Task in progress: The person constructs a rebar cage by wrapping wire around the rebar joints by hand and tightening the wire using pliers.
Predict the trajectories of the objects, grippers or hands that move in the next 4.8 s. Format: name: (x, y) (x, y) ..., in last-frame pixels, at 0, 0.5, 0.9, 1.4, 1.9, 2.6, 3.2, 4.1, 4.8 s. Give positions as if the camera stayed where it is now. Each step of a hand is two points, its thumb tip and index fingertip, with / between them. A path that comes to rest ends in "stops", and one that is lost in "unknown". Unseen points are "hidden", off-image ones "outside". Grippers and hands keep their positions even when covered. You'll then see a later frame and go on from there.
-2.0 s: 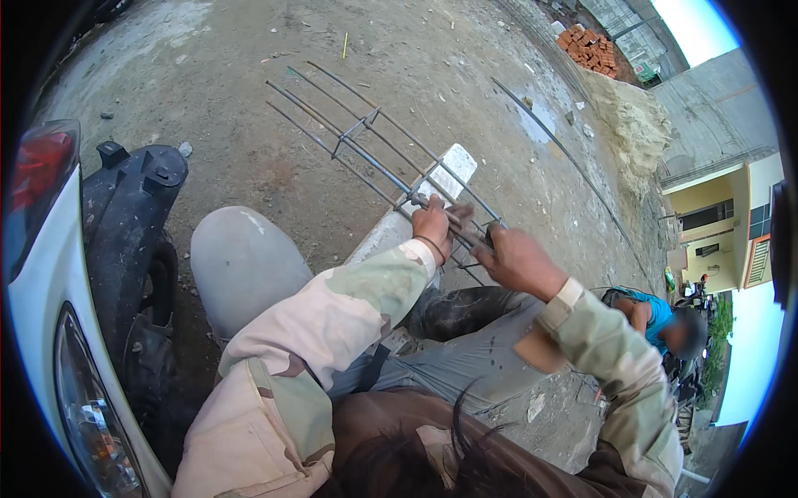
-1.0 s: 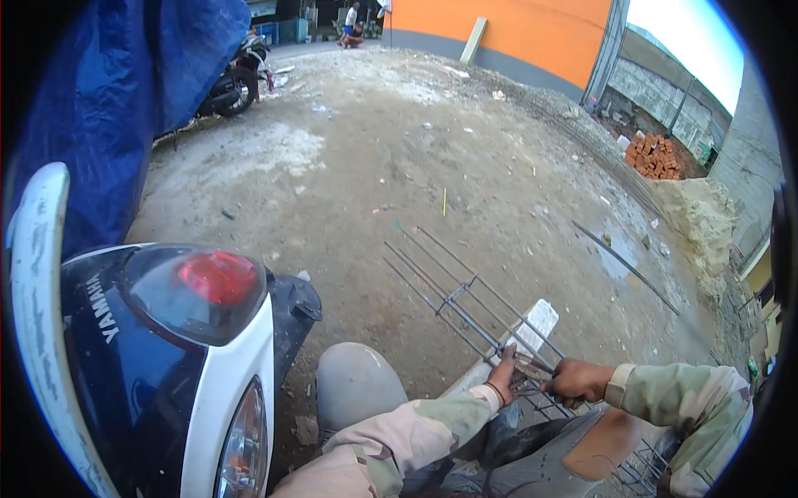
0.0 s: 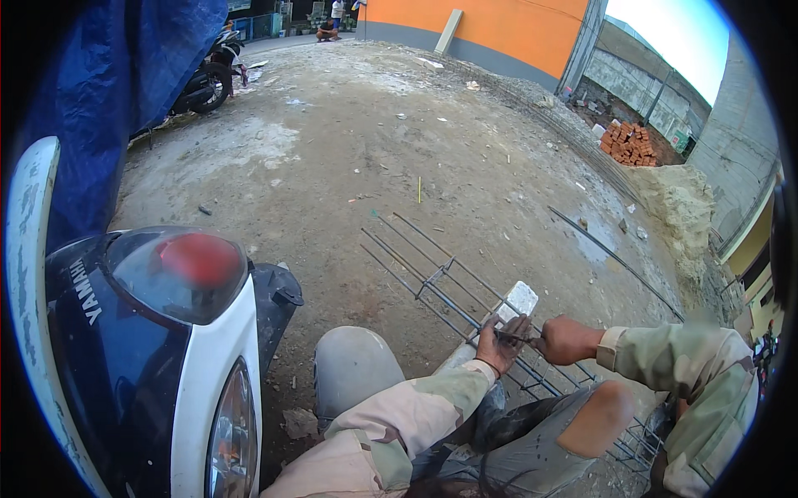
steel tie-wire pliers: (520, 337) (529, 330) (533, 338) (539, 355) (558, 330) (549, 328) (589, 336) (592, 376) (570, 378)
bundle of thin tie wires: (507, 341) (511, 334) (510, 338) (517, 346) (546, 352) (530, 349) (516, 293) (490, 300) (477, 287)
left hand: (498, 317)/(520, 316) (495, 317)/(506, 313) (497, 318)/(510, 315) (512, 325)/(523, 324) (555, 327)/(553, 332) (532, 326)/(543, 336) (518, 286)/(524, 294) (494, 283)/(500, 287) (481, 278)/(484, 280)
right hand: (540, 343)/(550, 345) (556, 337)/(559, 324) (543, 336)/(557, 356) (546, 346)/(550, 363) (578, 356)/(586, 359) (576, 358)/(581, 354) (617, 355)/(624, 369) (600, 401)/(597, 417) (571, 395)/(576, 406)

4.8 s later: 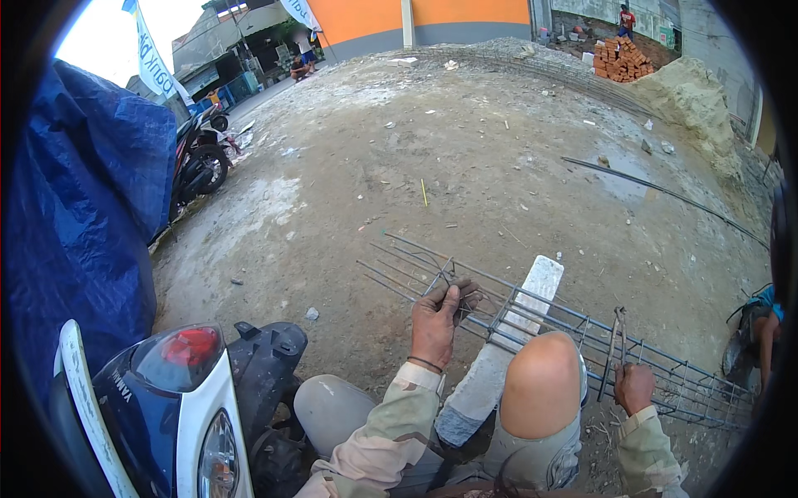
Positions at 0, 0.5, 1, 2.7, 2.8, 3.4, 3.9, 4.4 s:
steel tie-wire pliers: (617, 347) (622, 364) hidden hidden hidden hidden hidden hidden
bundle of thin tie wires: (456, 294) (480, 284) (465, 279) (463, 306) (463, 305) (455, 309) (445, 325) (444, 310)
single piece of tie wire: hidden hidden (462, 243) (507, 224) (508, 225) (475, 255) (514, 250) (504, 270)
left hand: (455, 285)/(466, 283) (491, 276)/(497, 275) (473, 266)/(481, 263) (475, 284)/(488, 274) (472, 280)/(485, 271) (471, 274)/(483, 278) (448, 301)/(443, 297) (444, 299)/(439, 298)
right hand: (620, 367)/(628, 378) (553, 251)/(538, 247) (463, 235)/(453, 225) (493, 217)/(486, 220) (492, 221)/(486, 223) (478, 256)/(476, 251) (515, 261)/(520, 250) unknown

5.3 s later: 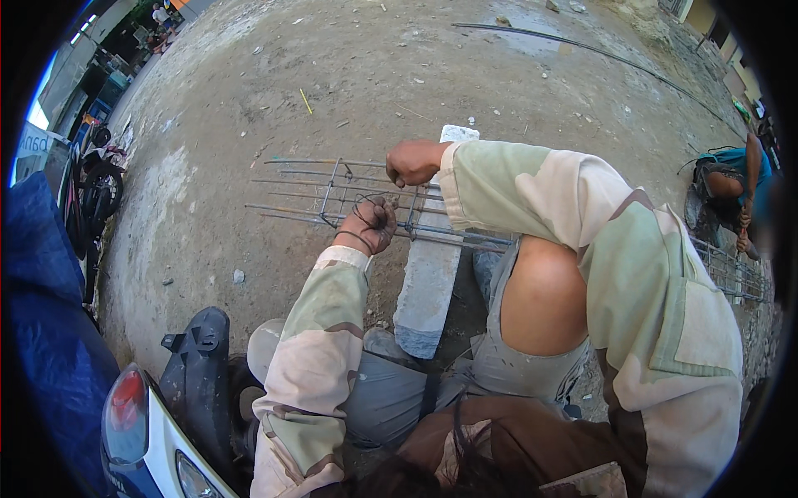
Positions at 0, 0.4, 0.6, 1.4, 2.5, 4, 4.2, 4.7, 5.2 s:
bundle of thin tie wires: (370, 214) (376, 231) (369, 229) (385, 224) (392, 216) (393, 226) (394, 223) (402, 219) (398, 188)
single piece of tie wire: (398, 193) (412, 201) (413, 203) (418, 200) (418, 197) (422, 203) (423, 198) (420, 197) (417, 190)
left hand: (380, 197)/(394, 199) (399, 216)/(411, 205) (396, 210)/(410, 201) (400, 199)/(410, 196) (408, 194)/(413, 196) (404, 214)/(417, 200) (407, 208)/(423, 195) (411, 203)/(409, 205) (401, 175)/(404, 178)
right hand: (403, 182)/(399, 178) (416, 172)/(413, 166) (413, 174)/(410, 168) (424, 183)/(431, 178) (429, 198)/(433, 179) (424, 189)/(430, 193) (430, 187)/(435, 186) (439, 192)/(426, 190) (443, 192)/(431, 175)

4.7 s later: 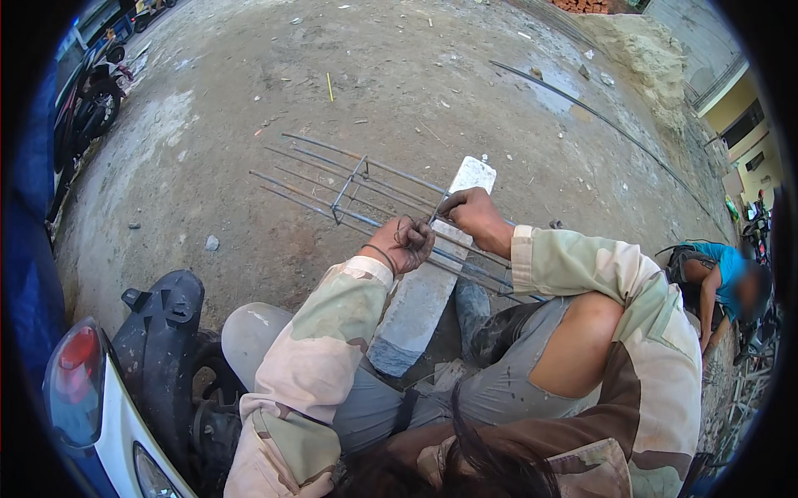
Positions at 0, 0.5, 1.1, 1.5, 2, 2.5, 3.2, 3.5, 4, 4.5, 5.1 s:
steel tie-wire pliers: hidden (563, 240) (563, 240) (563, 240) (558, 233) (478, 201) (474, 205) (465, 207) (454, 182) (460, 204) (445, 197)
bundle of thin tie wires: (409, 234) (418, 203) (461, 237) (485, 257) (495, 261) (509, 256) (510, 257) (511, 258) (490, 237) (493, 221) (487, 194)
single piece of tie wire: (431, 218) (431, 210) (441, 206) (441, 206) (441, 206) (441, 206) (443, 210) (442, 212) (450, 212) (443, 214) (438, 215)
left hand: (421, 221)/(421, 223) (424, 192)/(427, 195) (474, 222)/(461, 205) (475, 235)/(469, 231) (482, 237)/(476, 231) (495, 235)/(481, 227) (493, 234)/(476, 228) (494, 235)/(477, 228) (497, 220)/(486, 227) (464, 197)/(481, 199) (447, 183)/(470, 172)
right hand: (453, 219)/(440, 213) (456, 220)/(447, 200) (485, 296)/(474, 285) (561, 283)/(573, 260) (583, 252)/(585, 242) (534, 189)/(530, 177) (522, 188)/(525, 176) (515, 181)/(523, 175) (486, 138)/(494, 135) (525, 214)/(536, 200) (503, 180)/(528, 172)

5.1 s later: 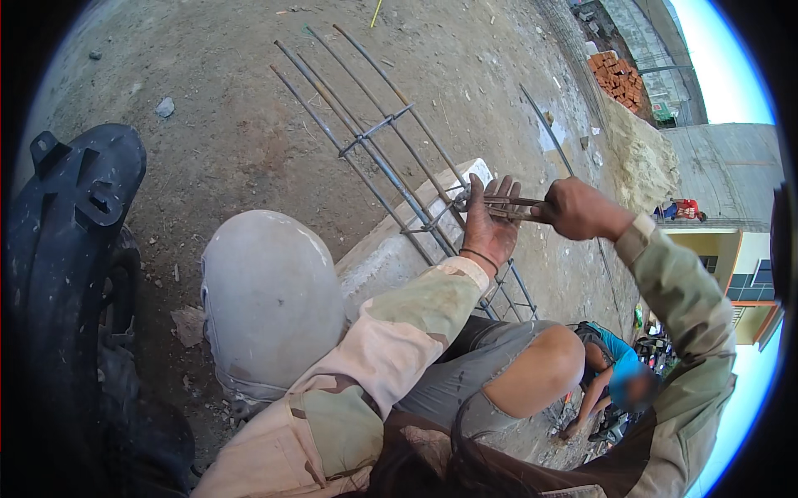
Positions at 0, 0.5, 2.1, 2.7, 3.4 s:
steel tie-wire pliers: (511, 207) (510, 204) (522, 220) (510, 218) (517, 237)
bundle of thin tie wires: (501, 209) (504, 210) (512, 208) (514, 207) (502, 226)
left hand: (472, 178)/(493, 180) (477, 180)/(488, 189) (481, 182)/(491, 188) (481, 185)/(494, 191) (493, 197)/(499, 203)
right hand: (540, 213)/(562, 220) (554, 210)/(560, 203) (535, 215)/(549, 243) (535, 236)/(544, 239) (540, 253)/(542, 248)

